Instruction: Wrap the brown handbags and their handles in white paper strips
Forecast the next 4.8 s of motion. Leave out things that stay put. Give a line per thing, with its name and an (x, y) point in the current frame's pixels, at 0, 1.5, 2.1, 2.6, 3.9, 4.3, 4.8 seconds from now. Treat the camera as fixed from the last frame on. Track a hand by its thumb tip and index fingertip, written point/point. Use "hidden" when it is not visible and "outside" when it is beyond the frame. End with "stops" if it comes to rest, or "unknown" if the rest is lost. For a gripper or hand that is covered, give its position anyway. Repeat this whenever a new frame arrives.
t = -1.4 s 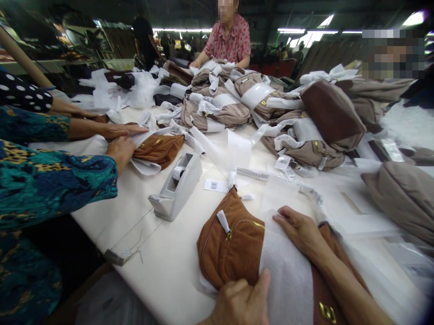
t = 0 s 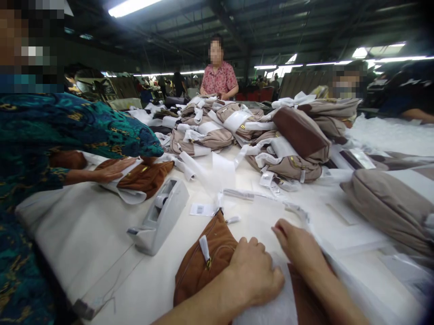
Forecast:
brown handbag: (251, 284) (259, 288) (262, 289) (266, 292) (268, 311) (273, 315) (272, 318)
wide white paper strip: (275, 298) (272, 302) (270, 294) (266, 297) (268, 312) outside (262, 318)
left hand: (283, 267)/(269, 262) (279, 263)/(269, 254) (280, 265)/(269, 260) (278, 263)/(272, 259) (262, 270)/(254, 261) (250, 275)/(251, 267) (247, 271)/(248, 267)
right hand: (277, 223)/(279, 227) (281, 259)/(271, 264) (271, 205)/(269, 208) (281, 222)/(265, 213) (293, 276)/(280, 262) outside/(261, 291) outside

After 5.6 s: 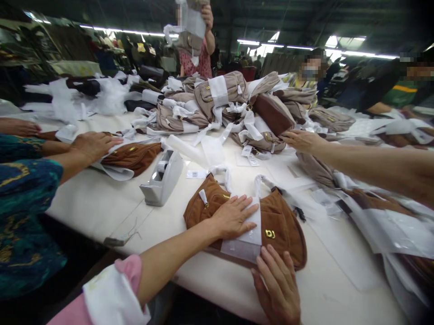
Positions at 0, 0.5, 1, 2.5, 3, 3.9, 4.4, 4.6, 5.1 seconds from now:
left hand: (255, 227)/(258, 207) (257, 229)/(257, 206) (258, 235)/(259, 208) unknown
right hand: (256, 272)/(253, 259) (266, 216)/(265, 202) (264, 195)/(266, 198) (241, 212)/(242, 199) (153, 181)/(154, 181) (179, 216)/(184, 229) (252, 230)/(256, 243) (252, 232)/(257, 244) (252, 238)/(257, 245)

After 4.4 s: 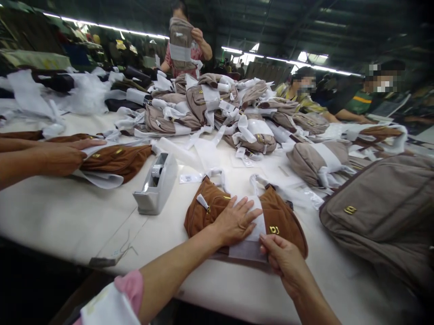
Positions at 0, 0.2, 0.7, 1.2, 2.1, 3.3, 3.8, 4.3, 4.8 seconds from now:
left hand: (255, 225)/(261, 212) (252, 226)/(263, 219) (250, 231)/(261, 230) (251, 236)/(260, 230) (238, 239)/(240, 232) unknown
right hand: (261, 231)/(264, 244) (261, 233)/(265, 244) (262, 239)/(266, 245) (261, 243)/(271, 250) (241, 266)/(250, 242) (157, 188)/(157, 189) (131, 199)/(133, 204) (182, 227)/(183, 233) (237, 234)/(239, 243)

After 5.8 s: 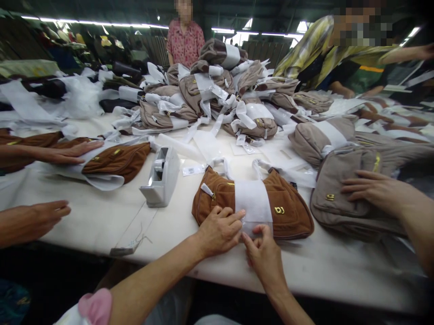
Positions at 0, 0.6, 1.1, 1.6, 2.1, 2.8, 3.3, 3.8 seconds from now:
brown handbag: (252, 206) (251, 204) (251, 208) (252, 207) (246, 202) (248, 206) (261, 183) (265, 193)
wide white paper strip: (253, 206) (251, 206) (253, 207) (253, 206) (249, 201) (249, 207) (261, 176) (264, 185)
left hand: (240, 234)/(237, 228) (249, 239)/(246, 223) (269, 230)/(258, 200) (264, 229)/(257, 203) (249, 213)/(256, 203) (206, 185)/(200, 184) (216, 183)/(219, 180) (241, 169)/(237, 160)
right hand: (244, 235)/(252, 233) (261, 220)/(258, 205) (260, 196)/(251, 190) (262, 176)/(251, 177) (257, 177)/(254, 177) (282, 174)/(278, 176) (317, 204)/(311, 194) unknown

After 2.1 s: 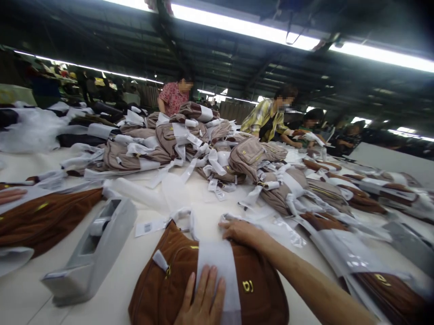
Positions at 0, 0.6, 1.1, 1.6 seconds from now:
brown handbag: (214, 280) (214, 291) (229, 252) (234, 268)
wide white paper strip: (218, 278) (215, 293) (229, 243) (233, 255)
left hand: (215, 304)/(224, 285) (160, 261)/(155, 255) (174, 256)/(180, 250) (206, 235)/(204, 220)
right hand: (228, 236)/(226, 237) (252, 239)/(249, 238) (292, 282)/(284, 265) unknown

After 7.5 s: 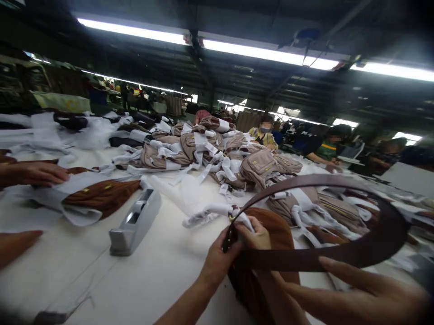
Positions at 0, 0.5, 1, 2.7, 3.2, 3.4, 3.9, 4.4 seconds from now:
brown handbag: (268, 257) (259, 276) (244, 291) stops
dark brown leather strap: (380, 239) (257, 247) (236, 239) (271, 218) (284, 233) (280, 229) (291, 279) (301, 300)
left hand: (242, 242)/(238, 224) (204, 213)/(208, 226) (213, 186)/(207, 188) (169, 282)/(169, 278) (171, 255)/(172, 266) (178, 247)/(178, 258) (205, 286)/(208, 291) (170, 295)/(169, 307)

